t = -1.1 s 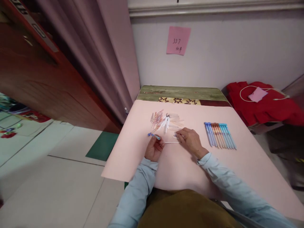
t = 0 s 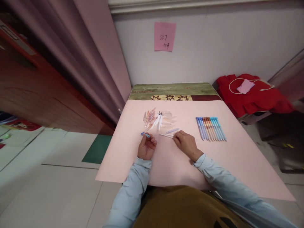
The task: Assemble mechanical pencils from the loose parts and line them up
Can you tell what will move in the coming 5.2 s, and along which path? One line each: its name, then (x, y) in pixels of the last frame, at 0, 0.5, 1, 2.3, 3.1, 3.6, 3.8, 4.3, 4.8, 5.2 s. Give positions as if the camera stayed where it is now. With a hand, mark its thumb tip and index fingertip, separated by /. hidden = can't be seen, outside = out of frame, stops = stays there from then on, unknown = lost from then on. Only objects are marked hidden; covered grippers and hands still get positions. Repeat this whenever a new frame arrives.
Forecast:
blue pencil upper barrel: (147, 135) (146, 134) (146, 133) (158, 144) (166, 155) (155, 142) (155, 141) (152, 140) stops
left hand: (145, 133)/(148, 134) (146, 133)/(148, 133) (145, 133)/(148, 133) (155, 143)/(158, 145) (168, 152)/(170, 157) (153, 141)/(154, 143) (155, 139)/(156, 141) (151, 139)/(153, 140) (152, 140)/(153, 139) (151, 140)/(153, 141)
right hand: (174, 137)/(175, 139) (175, 109)/(175, 110) (165, 101)/(165, 102) (167, 151)/(166, 150) (172, 161)/(175, 159) (180, 144)/(180, 145) (179, 137)/(178, 137) (182, 131)/(181, 130) (180, 133)/(180, 133) (180, 133)/(180, 133)

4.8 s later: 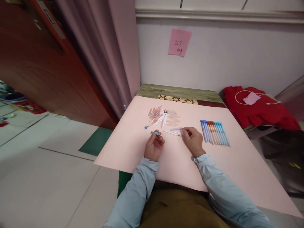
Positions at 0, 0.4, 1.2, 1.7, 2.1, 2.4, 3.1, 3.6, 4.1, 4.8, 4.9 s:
left hand: (156, 132)/(157, 131) (155, 132)/(157, 134) (156, 133)/(160, 131) (152, 135)/(154, 133) (152, 135)/(155, 133) (153, 133)/(156, 134) (155, 132)/(157, 133) (155, 132)/(157, 134) (153, 134)/(156, 133) (159, 133)/(158, 140) (159, 134)/(159, 140)
right hand: (184, 130)/(183, 131) (184, 130)/(183, 131) (183, 131)/(182, 132) (183, 131)/(182, 132) (183, 131)/(182, 132) (186, 130)/(185, 129) (174, 130)/(178, 133) (176, 129)/(177, 132) (174, 131)/(173, 133) (163, 138)/(165, 142) (163, 137)/(166, 141)

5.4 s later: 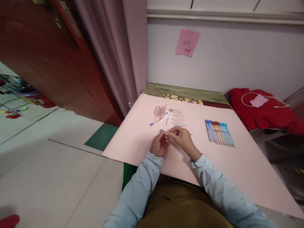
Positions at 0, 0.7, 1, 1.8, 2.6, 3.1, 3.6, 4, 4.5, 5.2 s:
pale lavender pencil lower barrel: (181, 126) (181, 126) (181, 126) (181, 126) (181, 126) (180, 125) (186, 140) (184, 140) (186, 139) (183, 140)
left hand: (164, 130)/(165, 135) (159, 129)/(161, 130) (160, 129)/(163, 130) (160, 127)/(162, 128) (160, 129)/(162, 128) stops
right hand: (166, 133)/(170, 134) (191, 126)/(189, 126) (187, 126)/(186, 125) (189, 132)/(188, 131) (180, 132)/(178, 133) (185, 127)/(184, 126) (193, 145)/(190, 144) (191, 146)/(188, 144) (193, 145)/(190, 143) (186, 144)/(184, 141)

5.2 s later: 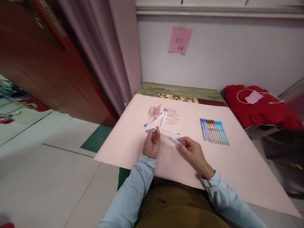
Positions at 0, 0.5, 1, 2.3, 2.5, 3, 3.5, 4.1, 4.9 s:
blue pencil upper barrel: (151, 130) (150, 130) (158, 133) (158, 133) (158, 133) (157, 132) (159, 133) (161, 133) (163, 134)
left hand: (151, 131)/(153, 129) (150, 131)/(152, 128) (160, 132)/(161, 132) (164, 134)/(166, 135) (165, 134)/(166, 135) (164, 133)/(164, 135) (165, 134)/(167, 137) (167, 135)/(168, 139) (171, 136)/(170, 140)
right hand: (180, 145)/(178, 142) (178, 146)/(176, 145) (175, 143)/(175, 141) (176, 142)/(177, 142) (175, 141)/(176, 144) (174, 143)/(176, 143) (172, 144)/(175, 145) (171, 144)/(174, 148) (172, 143)/(173, 149)

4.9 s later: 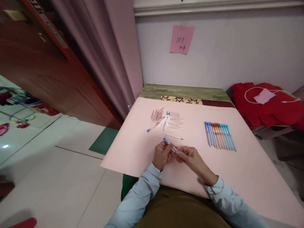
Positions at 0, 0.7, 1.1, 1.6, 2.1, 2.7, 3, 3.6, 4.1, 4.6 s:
blue pencil upper barrel: (167, 141) (170, 137) (173, 136) (172, 139) (171, 139) (172, 140) (181, 134) (202, 123) (204, 124) (203, 126)
pale lavender pencil lower barrel: (175, 150) (177, 145) (181, 143) (180, 145) (181, 146) (180, 146) (186, 143) (204, 130) (205, 130) (205, 133)
small blue pencil cap: (148, 130) (147, 130) (161, 133) (163, 134) (167, 136) (168, 135) (178, 129) (201, 119) (203, 120) (203, 122)
left hand: (174, 144)/(174, 147) (148, 132)/(148, 130) (160, 134)/(159, 132) (163, 134)/(164, 131) (167, 136)/(168, 132) (170, 135)/(167, 134) (171, 135)/(167, 132) (164, 142)/(164, 140) stops
right hand: (175, 152)/(177, 157) (180, 147)/(178, 151) (183, 145)/(180, 145) (183, 148)/(180, 147) (183, 149)/(181, 149) (183, 150)/(184, 150) (189, 148)/(190, 150) (206, 134)/(206, 136) (206, 133)/(207, 136) (195, 135)/(195, 136)

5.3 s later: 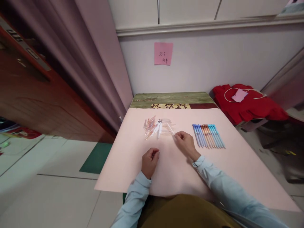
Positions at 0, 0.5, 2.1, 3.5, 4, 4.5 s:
white inner pencil tube: (171, 129) (158, 131) hidden hidden hidden hidden
right hand: (176, 136)/(176, 139) (167, 131)/(167, 134) (177, 154)/(182, 150) unknown

